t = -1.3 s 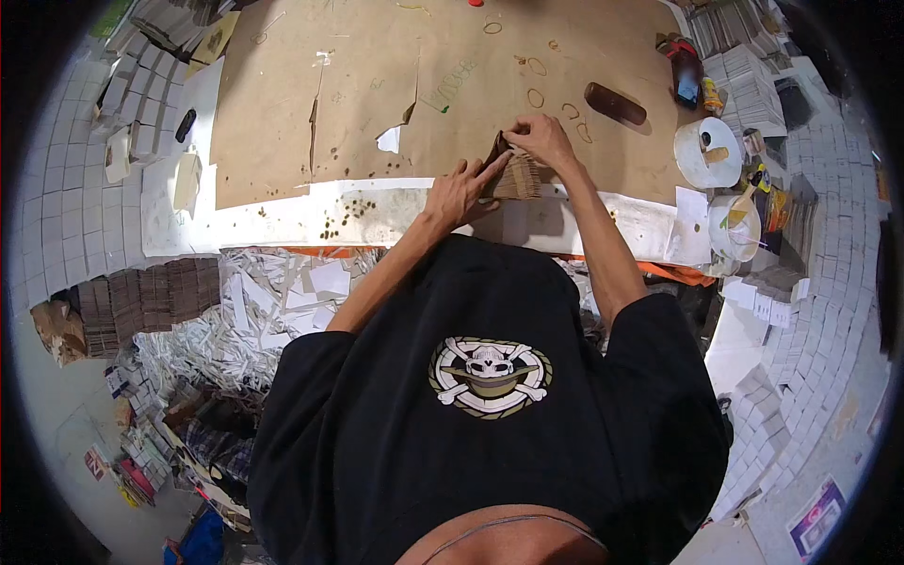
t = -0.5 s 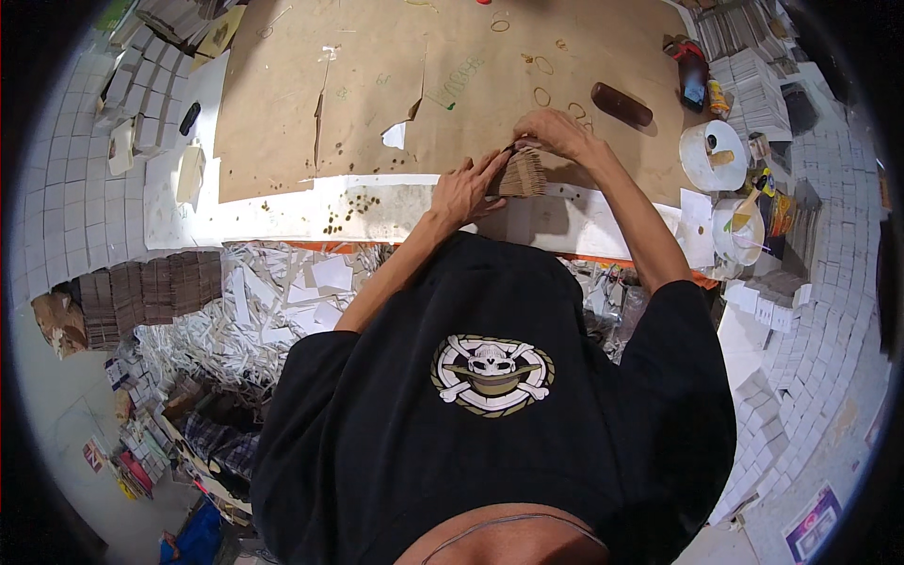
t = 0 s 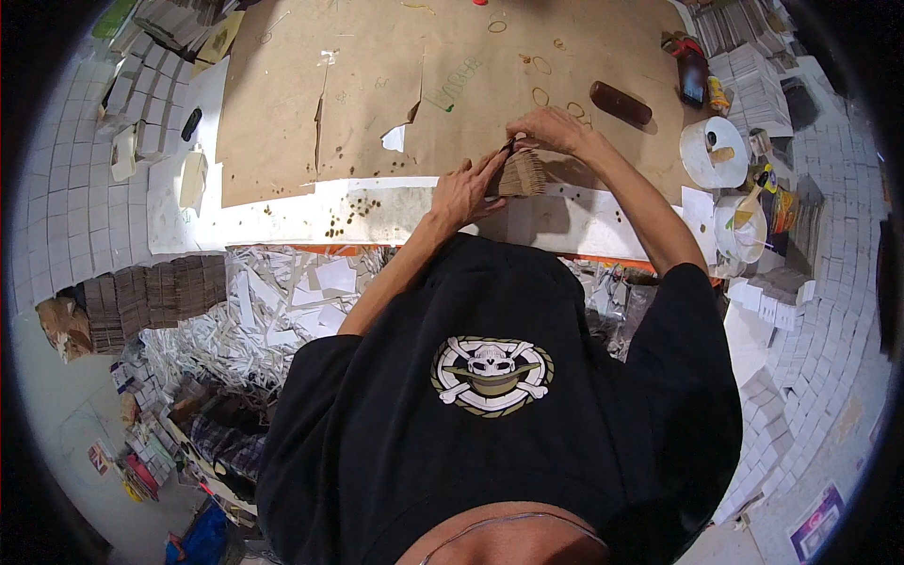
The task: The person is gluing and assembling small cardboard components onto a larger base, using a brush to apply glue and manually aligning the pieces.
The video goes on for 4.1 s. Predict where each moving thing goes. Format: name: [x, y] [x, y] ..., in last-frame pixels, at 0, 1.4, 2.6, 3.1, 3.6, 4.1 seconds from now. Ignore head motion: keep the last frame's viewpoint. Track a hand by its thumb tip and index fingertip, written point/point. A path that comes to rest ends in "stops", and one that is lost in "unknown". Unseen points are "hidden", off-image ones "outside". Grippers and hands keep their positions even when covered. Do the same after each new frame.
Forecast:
stack of brown cardboard pieces: [518, 172] [496, 150] [499, 163] [496, 176] [492, 176] [471, 169]
left hand: [502, 201]/[505, 148] [465, 175]/[472, 136] [468, 184]/[468, 146] [472, 196]/[486, 158] [480, 194]/[485, 148] [440, 187]/[431, 160]
right hand: [523, 142]/[514, 137] [522, 108]/[514, 113] [535, 138]/[522, 138] [518, 149]/[508, 140] [507, 143]/[502, 151] [481, 193]/[510, 137]

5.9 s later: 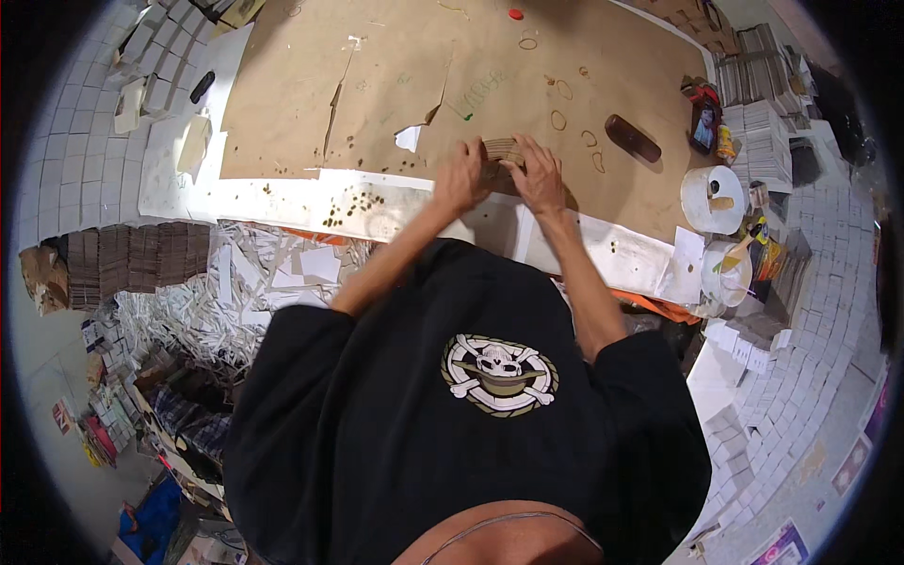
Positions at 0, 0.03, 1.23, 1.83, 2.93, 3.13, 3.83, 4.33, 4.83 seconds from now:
stack of brown cardboard pieces: [499, 158] [498, 152] [496, 154] [491, 159] [471, 164] [474, 166] [457, 177] [466, 171] [515, 231]
left hand: [487, 164]/[478, 145] [487, 159]/[477, 142] [486, 167]/[476, 147] [474, 168]/[467, 155] [459, 167]/[463, 153] [461, 167]/[465, 156] [428, 183]/[439, 166] [434, 172]/[439, 159] [499, 217]/[504, 209]
right hand: [502, 166]/[513, 134] [499, 162]/[514, 131] [503, 170]/[508, 129] [507, 169]/[515, 145] [484, 175]/[500, 158] [501, 178]/[517, 167] [519, 191]/[520, 181] [537, 189]/[536, 181] [598, 233]/[598, 239]

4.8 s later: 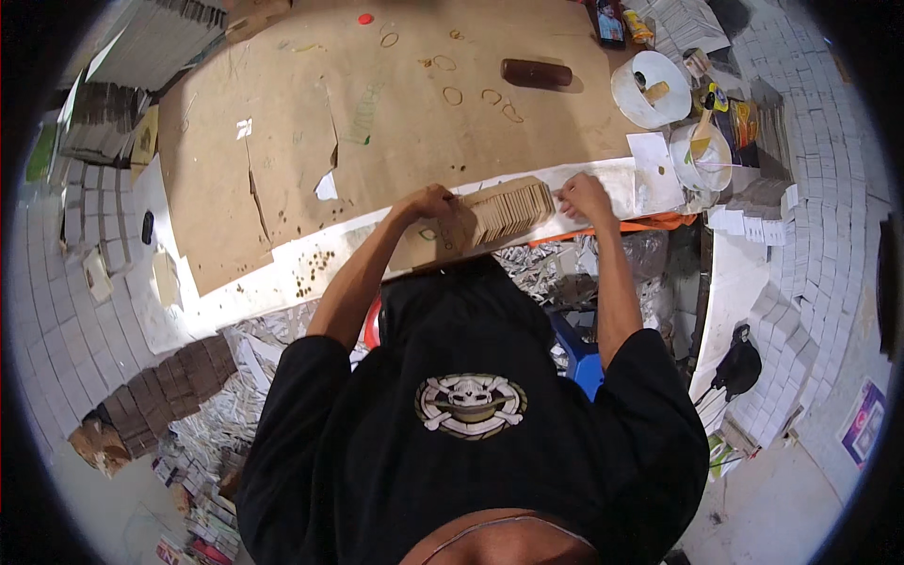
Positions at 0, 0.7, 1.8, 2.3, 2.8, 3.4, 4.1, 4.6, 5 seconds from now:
stack of brown cardboard pieces: [475, 222] [475, 232] [460, 223] [453, 225] [452, 229] [456, 242] [427, 205] [418, 209] [422, 203]
dark brown cylindrical tool: [537, 72] [539, 164] [573, 169] [511, 236] [563, 189] [538, 170] [544, 99] [532, 126] [532, 126]
left hand: [452, 216]/[456, 205] [465, 227]/[463, 215] [454, 220]/[453, 211] [440, 225]/[442, 206] [440, 234]/[440, 212] [440, 240]/[442, 226] [390, 226]/[396, 206] [386, 225]/[392, 206] [386, 216]/[390, 195]
right hand: [556, 185]/[560, 191] [546, 155]/[544, 143] [617, 169]/[582, 158] [521, 228]/[502, 210] [533, 195]/[572, 180] [528, 174]/[553, 152] [519, 116]/[551, 107] [493, 201]/[494, 179] [495, 215]/[492, 205]

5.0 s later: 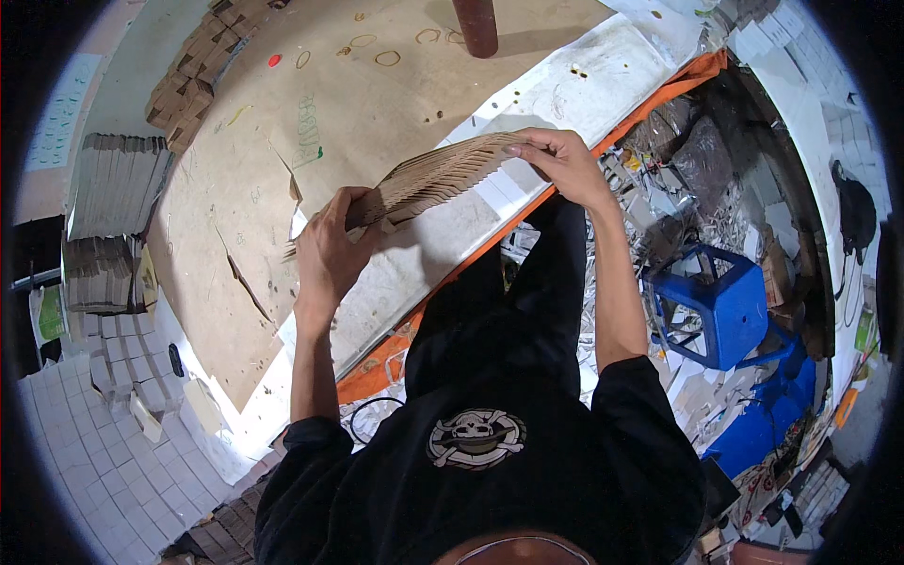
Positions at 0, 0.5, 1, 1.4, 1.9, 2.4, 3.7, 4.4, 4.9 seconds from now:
stack of brown cardboard pieces: [412, 185] [416, 182] [418, 184] [416, 185] [409, 178] [436, 182] [607, 102] [603, 94] [588, 98]
left hand: [375, 224]/[366, 194] [375, 222]/[369, 191] [376, 224]/[369, 187] [379, 225]/[376, 185] [375, 209]/[371, 181] [388, 207]/[377, 184] [562, 129]/[541, 113] [580, 144]/[616, 106] [568, 142]/[604, 108]
right hand: [514, 154]/[505, 148] [524, 150]/[511, 137] [518, 146]/[505, 127] [520, 152]/[509, 129] [485, 143]/[495, 140] [531, 143]/[530, 154] [661, 90]/[668, 92] [637, 97]/[648, 108] [633, 98]/[647, 94]

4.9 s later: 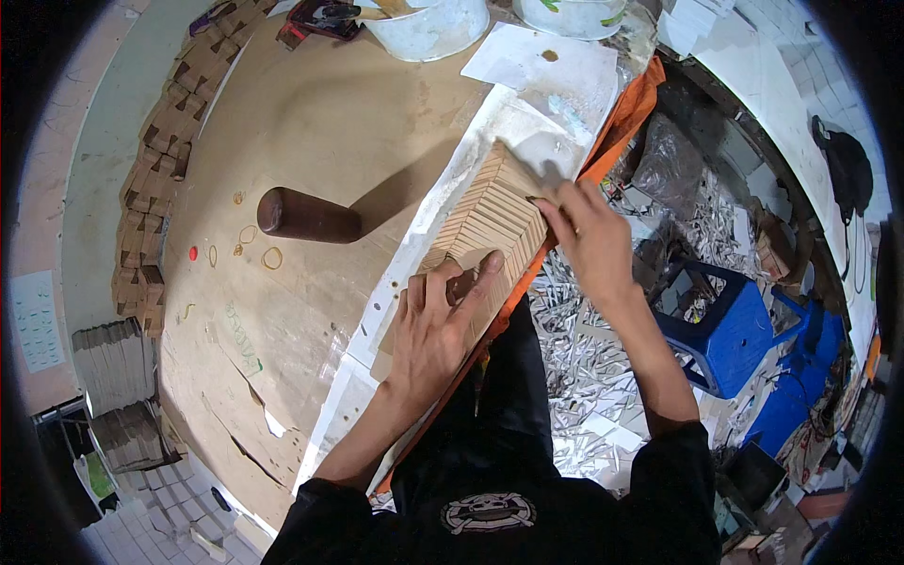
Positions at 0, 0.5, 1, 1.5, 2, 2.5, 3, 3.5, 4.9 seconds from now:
stack of brown cardboard pieces: [477, 243] [484, 240] [481, 244] [477, 244] [469, 250] [469, 260] [466, 269] [457, 280] [450, 288]
left hand: [466, 312]/[496, 259] [453, 304]/[464, 262] [447, 296]/[447, 268] [445, 302]/[455, 270] [447, 307]/[469, 274] [438, 304]/[428, 285] [433, 314]/[418, 292] [430, 322]/[408, 302] [422, 333]/[401, 312]
right hand: [539, 208]/[558, 190] [545, 181]/[564, 184] [544, 192]/[557, 199] [504, 259]/[526, 250] [509, 240]/[529, 228] [552, 226]/[561, 224] [448, 317]/[477, 301] [449, 318]/[478, 314] [449, 326]/[474, 322]

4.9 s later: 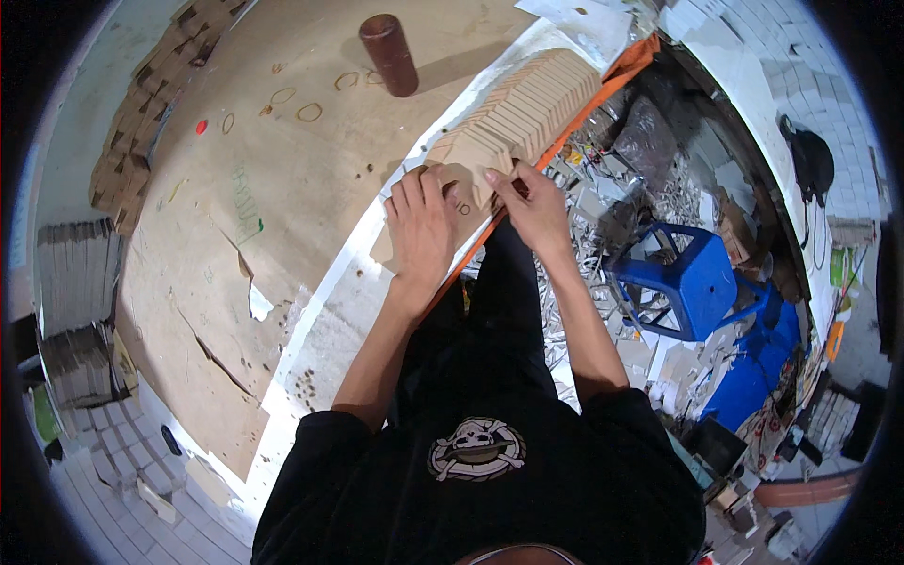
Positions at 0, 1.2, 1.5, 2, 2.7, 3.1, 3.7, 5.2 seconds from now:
stack of brown cardboard pieces: [487, 148] [493, 159] [496, 151] [485, 160] [503, 122] [496, 166] [489, 152] [495, 144]
dark brown cylindrical tool: [388, 55] [388, 55] [388, 55] [388, 55] [464, 148] [533, 71] [523, 6] outside
left hand: [450, 193]/[435, 169] [443, 193]/[428, 158] [444, 197]/[431, 162] [454, 203]/[452, 164] [477, 202]/[442, 167] [466, 214]/[465, 171] [467, 205]/[440, 153] [448, 204]/[453, 165]
right hand: [484, 179]/[502, 185] [500, 191]/[529, 174] [452, 205]/[528, 191] [452, 57]/[501, 16] [470, 162]/[446, 147] [541, 60]/[507, 74] [506, 19]/outside [448, 9]/outside

